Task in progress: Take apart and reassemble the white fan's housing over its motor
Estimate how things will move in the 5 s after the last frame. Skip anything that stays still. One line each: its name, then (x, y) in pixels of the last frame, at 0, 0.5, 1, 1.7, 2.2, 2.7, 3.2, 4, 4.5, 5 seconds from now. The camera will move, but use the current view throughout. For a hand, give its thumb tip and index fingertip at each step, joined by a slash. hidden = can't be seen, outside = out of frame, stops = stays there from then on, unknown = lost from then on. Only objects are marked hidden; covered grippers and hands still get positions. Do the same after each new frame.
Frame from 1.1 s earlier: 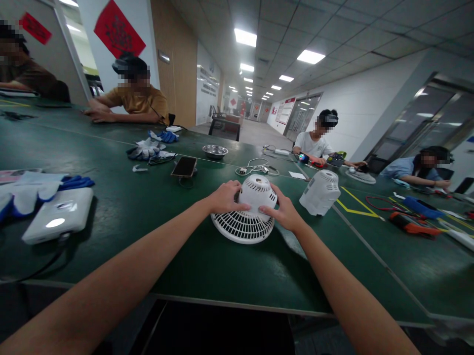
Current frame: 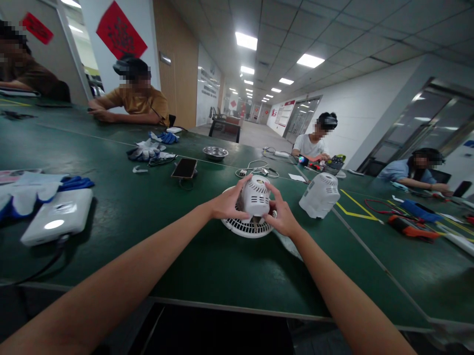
white fan grille with motor: (248, 224) (247, 223) (247, 222) (241, 230) (240, 231) (238, 224) (245, 206) (254, 195) stops
small white vented motor housing: (256, 197) (254, 199) (258, 196) (258, 202) (257, 202) (252, 196) (262, 186) (266, 199) (268, 200) (283, 196)
left hand: (248, 217)/(251, 174) (248, 215)/(254, 180) (252, 211)/(251, 173) (255, 208)/(262, 181) (255, 210)/(262, 188) (251, 198)/(254, 178) (214, 162)/(218, 162) (240, 186)/(238, 187) stops
right hand: (260, 216)/(265, 184) (261, 218)/(262, 185) (257, 211)/(269, 183) (267, 216)/(267, 185) (261, 215)/(265, 184) (254, 214)/(264, 185) (264, 201)/(273, 185) (270, 195)/(259, 198) (271, 194)/(262, 194) unknown

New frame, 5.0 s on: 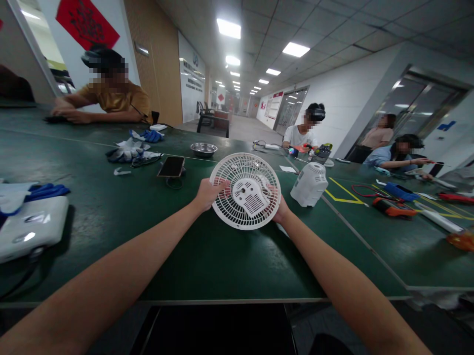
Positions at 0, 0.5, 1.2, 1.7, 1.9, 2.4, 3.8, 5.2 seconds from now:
white fan grille with motor: (245, 191) (243, 191) (237, 188) stops
small white vented motor housing: (274, 188) (285, 184) (282, 192) stops
large white plastic fan base: (310, 184) (310, 184) (311, 181) (312, 166) (293, 177) (293, 177) (320, 179) (312, 186)

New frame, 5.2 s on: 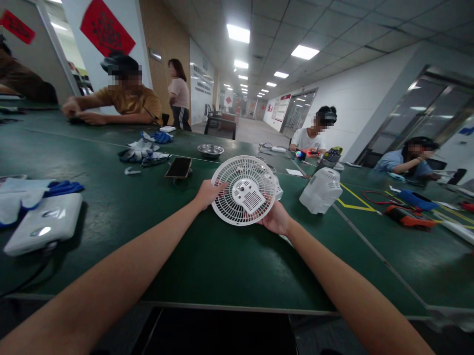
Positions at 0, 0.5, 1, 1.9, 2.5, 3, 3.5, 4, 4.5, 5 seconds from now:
white fan grille with motor: (244, 190) (246, 198) (241, 207) (242, 208) (242, 207) (242, 213) (241, 216) (241, 222) stops
small white vented motor housing: (274, 188) (274, 188) (274, 188) (274, 185) (266, 181) (256, 181) (251, 185) (253, 188) (254, 191) (254, 192)
left hand: (229, 183)/(227, 185) (213, 168)/(229, 183) (229, 185)/(230, 187) (231, 185)/(229, 183) (234, 188)/(230, 182) (237, 196)/(242, 180) (238, 197)/(244, 181) (240, 203)/(242, 192) (246, 205)/(242, 193) (247, 209)/(243, 195)
right hand: (261, 193)/(249, 198) (262, 200)/(273, 190) (261, 204)/(265, 189) (286, 184)/(277, 187) (278, 188)/(278, 180) (263, 198)/(273, 178) (260, 204)/(267, 180) (261, 207)/(267, 182) (261, 209)/(266, 182) (257, 209)/(264, 181)

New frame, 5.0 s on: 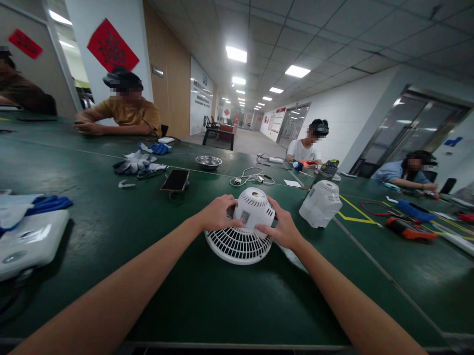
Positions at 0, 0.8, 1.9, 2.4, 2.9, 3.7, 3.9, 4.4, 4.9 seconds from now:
white fan grille with motor: (238, 243) (238, 242) (237, 246) (238, 245) (237, 245) (245, 241) (244, 242) (244, 240) (243, 225)
left hand: (246, 225)/(241, 210) (246, 227)/(241, 208) (245, 227)/(245, 207) (245, 226)/(243, 208) (245, 229)/(243, 207) (248, 233)/(249, 186) (248, 232)/(249, 188) (248, 232)/(248, 187) (225, 197)/(225, 199)
right hand: (256, 226)/(262, 195) (256, 225)/(262, 195) (257, 223)/(260, 202) (256, 224)/(260, 201) (255, 225)/(260, 202) (261, 231)/(261, 196) (260, 233)/(260, 198) (255, 233)/(262, 194) (272, 216)/(273, 189)

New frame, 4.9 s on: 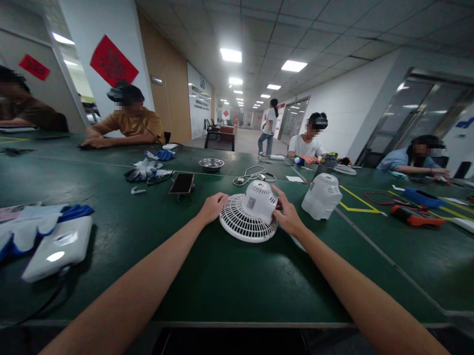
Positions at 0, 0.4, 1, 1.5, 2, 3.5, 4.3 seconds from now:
left hand: (228, 196)/(229, 197) (229, 196)/(223, 210) stops
right hand: (273, 211)/(273, 185) (268, 216)/(270, 188) (260, 218)/(270, 189) stops

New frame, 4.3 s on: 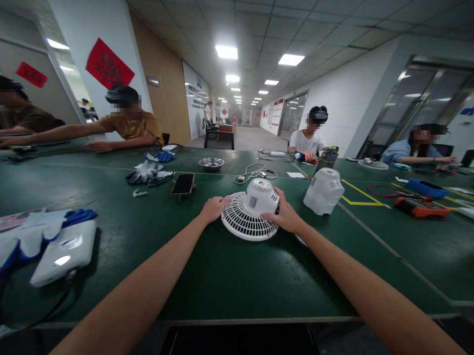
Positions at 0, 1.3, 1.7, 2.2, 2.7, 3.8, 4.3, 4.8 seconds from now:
white fan grille with motor: (249, 220) (252, 202) (252, 202) (252, 202) (251, 202) (251, 202) (251, 202) (255, 205)
small white vented motor housing: (261, 196) (262, 206) (262, 206) (262, 206) (261, 206) (262, 206) (262, 206) (281, 194)
left hand: (230, 195)/(226, 209) (241, 202)/(237, 201) stops
right hand: (263, 215)/(271, 187) (266, 200)/(258, 206) (266, 201)/(258, 206) (266, 201)/(260, 206) (266, 201)/(258, 206) (264, 202)/(260, 199) (264, 202)/(261, 199) (277, 196)/(286, 186)

